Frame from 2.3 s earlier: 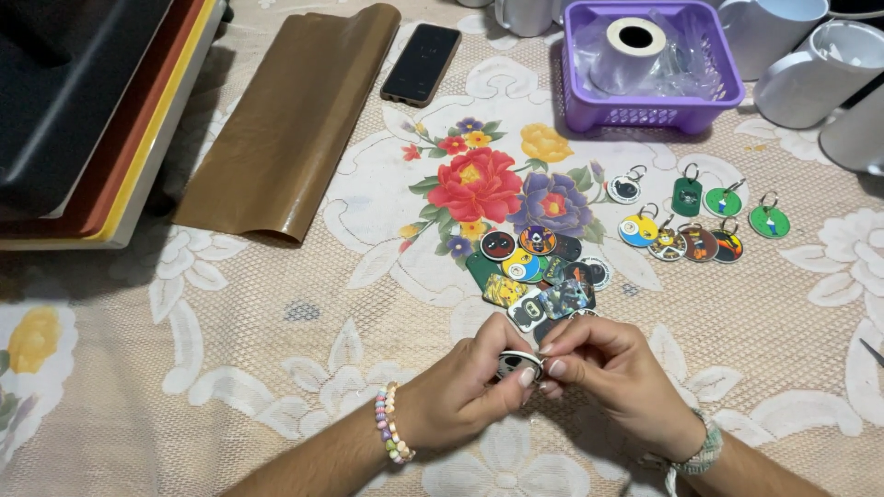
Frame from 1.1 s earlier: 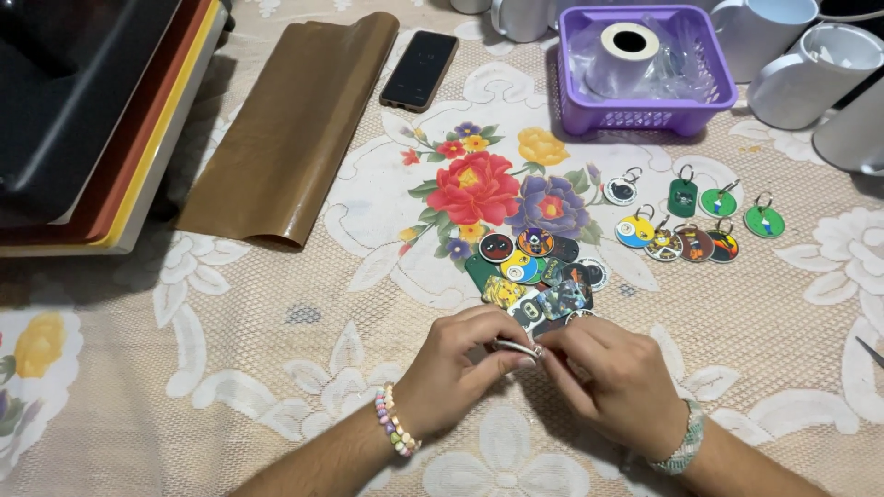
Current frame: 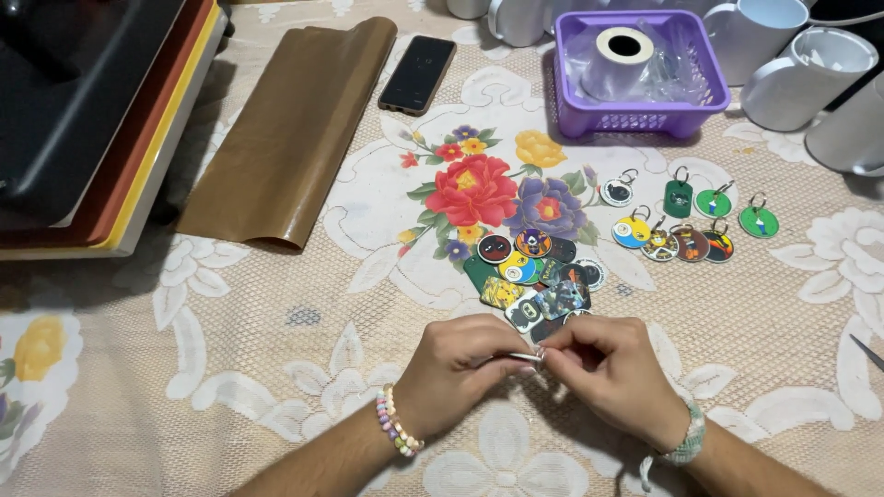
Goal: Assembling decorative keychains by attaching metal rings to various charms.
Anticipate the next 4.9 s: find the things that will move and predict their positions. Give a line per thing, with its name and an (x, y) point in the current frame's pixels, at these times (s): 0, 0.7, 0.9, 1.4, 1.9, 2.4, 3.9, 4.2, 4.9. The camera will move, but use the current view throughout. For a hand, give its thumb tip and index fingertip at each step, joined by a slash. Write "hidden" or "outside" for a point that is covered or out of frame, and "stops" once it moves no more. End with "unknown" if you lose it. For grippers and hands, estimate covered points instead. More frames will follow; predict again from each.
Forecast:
round white skull-face charm: (524, 356) (523, 346) (575, 312) (662, 188) stops
metal split ring: (540, 353) (545, 336) (590, 280) (668, 167) stops
metal split ring: hidden hidden hidden hidden hidden hidden (605, 109) (531, 355) (538, 338)
left hand: (536, 365)/(533, 352) (528, 353)/(531, 343) (517, 333)/(522, 312) (498, 321)/(511, 311) (486, 306)/(494, 296) (489, 311)/(499, 303) (491, 314)/(503, 306) (494, 314)/(504, 306) (464, 287)/(470, 275)
right hand: (542, 352)/(547, 363) (552, 335)/(559, 348) (595, 279)/(589, 282) (668, 157)/(675, 166) (639, 124)/(634, 116) (596, 97)/(598, 97) (611, 111)/(599, 108) (544, 351)/(527, 352) (538, 345)/(531, 336)

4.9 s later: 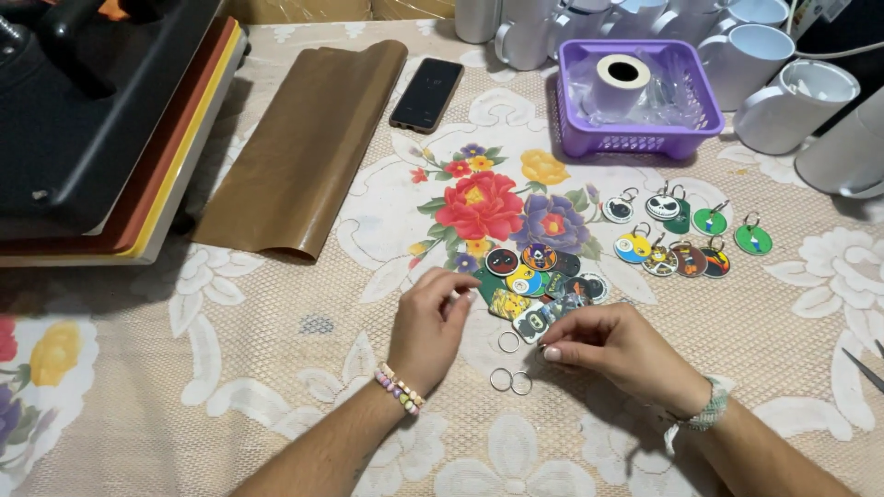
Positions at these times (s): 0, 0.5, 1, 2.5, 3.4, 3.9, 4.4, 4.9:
yellow patterned rectangular charm: (508, 304) (512, 304) (500, 302) (528, 324) (530, 338) (528, 344) (531, 357) (524, 330)
metal split ring: (544, 348) (576, 285) (554, 308) (549, 325) (551, 336) (549, 341) (541, 346) (546, 333)
left hand: (474, 298)/(480, 287) (509, 320)/(508, 286) (506, 313)/(496, 296) (537, 327)/(532, 340) (541, 347)/(536, 340) (537, 353)/(529, 340) (536, 366)/(520, 358) (540, 338)/(534, 332)
right hand: (545, 355)/(538, 346) (581, 285)/(575, 271) (561, 307)/(551, 296) (554, 332)/(547, 326) (556, 342)/(549, 336) (556, 345)/(547, 342) (552, 342)/(544, 343) (549, 335)/(555, 340)

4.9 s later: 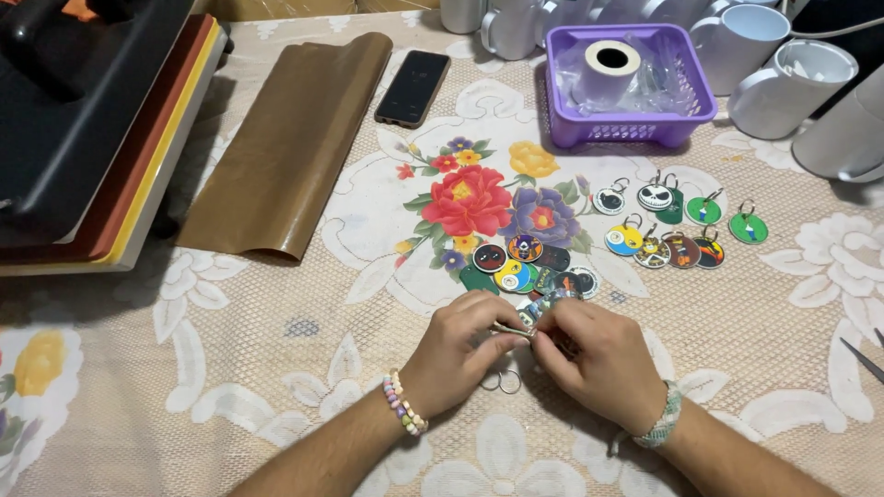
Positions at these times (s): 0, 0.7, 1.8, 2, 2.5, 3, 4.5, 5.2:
yellow patterned rectangular charm: (511, 330) (516, 339) hidden hidden (706, 257) stops
white rectangular cartoon-figure charm: (533, 311) (533, 311) (533, 311) (533, 311) (520, 329) (516, 326) (522, 324) (496, 326)
metal split ring: (532, 333) (536, 339) hidden hidden (707, 233) stops
metal split ring: (499, 340) (499, 340) (499, 340) (501, 336) (498, 336) (503, 320) (511, 300) (541, 302)
left hand: (526, 338)/(519, 333) (529, 347)/(527, 338) (503, 327)/(508, 310) (499, 343)/(505, 325) (503, 350)/(496, 329) (507, 318)/(498, 311) (514, 328)/(499, 291) (522, 331)/(512, 310)
right hand: (537, 335)/(543, 339) (534, 337)/(540, 348) (671, 221)/(676, 225) (695, 220)/(716, 214) (524, 346)/(515, 314) (504, 342)/(508, 313) (542, 297)/(520, 292) (549, 302)/(530, 284)

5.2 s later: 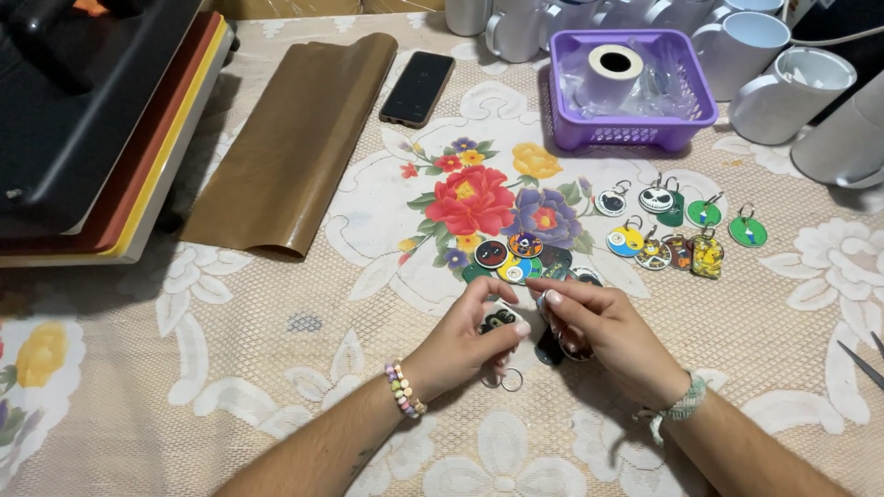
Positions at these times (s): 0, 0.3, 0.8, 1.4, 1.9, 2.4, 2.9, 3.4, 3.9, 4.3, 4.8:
white rectangular cartoon-figure charm: (500, 322) (488, 325) (484, 322) (515, 321) (518, 322) (518, 325) (513, 335) (523, 342) (532, 338) (524, 338) (516, 327)
metal split ring: (543, 300) (529, 314) (522, 321) (536, 318) (539, 318) (540, 325) stops
left hand: (524, 328)/(514, 307) (534, 332)/(525, 332) (526, 335)/(519, 334) (523, 325)/(525, 320) (527, 330)/(523, 321) (525, 333)/(521, 326) (526, 344)/(511, 332) (521, 357)/(514, 345) (521, 350)/(530, 334) (527, 336)/(528, 333) (526, 333)/(524, 327)
right hand: (551, 299)/(532, 282) (531, 315)/(504, 297) (535, 329)/(523, 317) (545, 318)/(534, 315) (548, 321)/(538, 314) (549, 322)/(539, 319) (544, 330)/(535, 328) (538, 330)/(529, 330) (537, 324)/(546, 345) (538, 331)/(540, 343) (538, 327)/(536, 330)

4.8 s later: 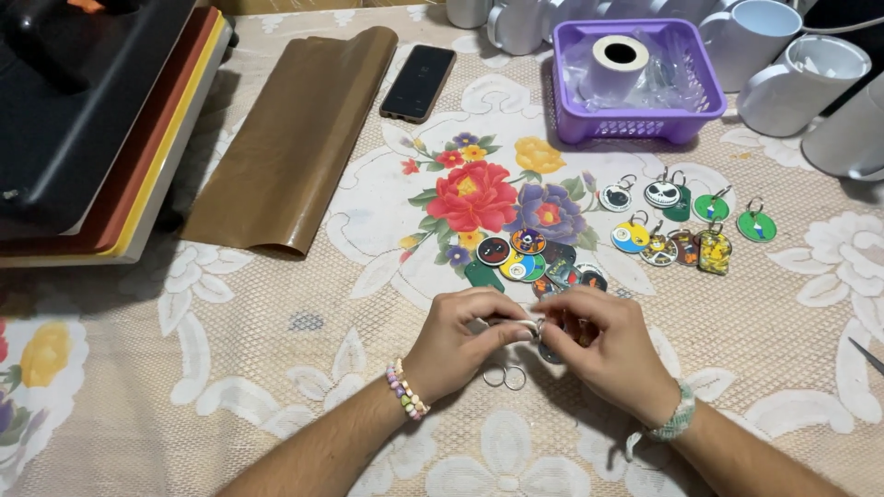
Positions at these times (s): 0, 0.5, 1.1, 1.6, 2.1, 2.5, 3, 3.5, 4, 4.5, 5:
white rectangular cartoon-figure charm: (518, 326) (594, 305) (695, 263) stops
black oblong tag charm: (553, 347) (553, 347) (553, 347) (548, 340) (537, 325) (517, 302) (515, 308) (515, 316) (526, 324) (525, 331) (518, 345)
metal split ring: (539, 329) (614, 287) (699, 240) stops
metal split ring: (514, 377) (514, 377) (514, 377) (514, 358) (526, 343) (516, 328) (536, 313) (544, 319) (546, 320) (544, 328) (535, 342)
left hand: (528, 331)/(526, 325) (520, 316)/(522, 300) (515, 392)/(514, 365) (520, 361)/(523, 343) (528, 341)/(523, 323) (514, 314)/(512, 306) (528, 329)/(516, 301) (525, 323)/(536, 316) (529, 327)/(534, 331) (535, 339)/(522, 341) (522, 357)/(505, 350)
right hand: (540, 325)/(538, 328) (603, 266)/(591, 278) (572, 351)/(556, 320) (546, 358)/(543, 332) (544, 322)/(547, 312) (514, 347)/(527, 330) (546, 317)/(550, 316) (555, 313)/(542, 302) (555, 320)/(544, 312) (553, 328)/(543, 323) (547, 334)/(537, 334)

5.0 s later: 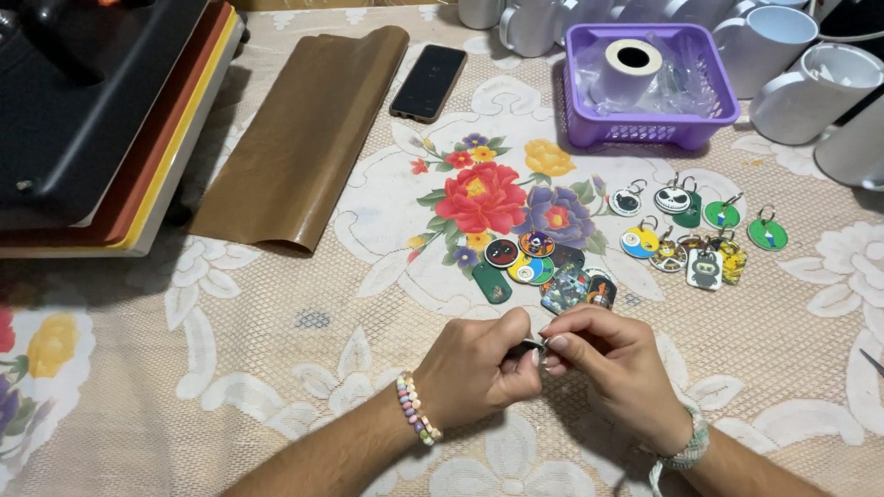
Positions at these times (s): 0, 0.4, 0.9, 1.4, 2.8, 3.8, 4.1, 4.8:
black oblong tag charm: (525, 348) (527, 335) (517, 331) (519, 336) (732, 280) stops
round yellow lion-emblem charm: hidden hidden hidden hidden (587, 357) (525, 307) (522, 305) (536, 335)
metal split ring: (543, 345) (545, 333) (548, 334) (552, 341) (721, 250) stops
metal split ring: hidden hidden hidden hidden (504, 369) (538, 330) (550, 310) (551, 328)
left hand: (529, 360)/(512, 353) (536, 344)/(532, 333) (540, 342)/(535, 335) (542, 346)/(535, 339) (512, 377)/(498, 363) (540, 335)/(537, 330) (516, 304)/(524, 267) (537, 331)/(542, 327)
right hand: (554, 337)/(544, 337) (555, 333)/(549, 329) (553, 338)/(552, 327) (553, 337)/(555, 348) (576, 383)/(587, 339) (534, 351)/(537, 322) (559, 319)/(547, 294) (558, 324)/(552, 314)

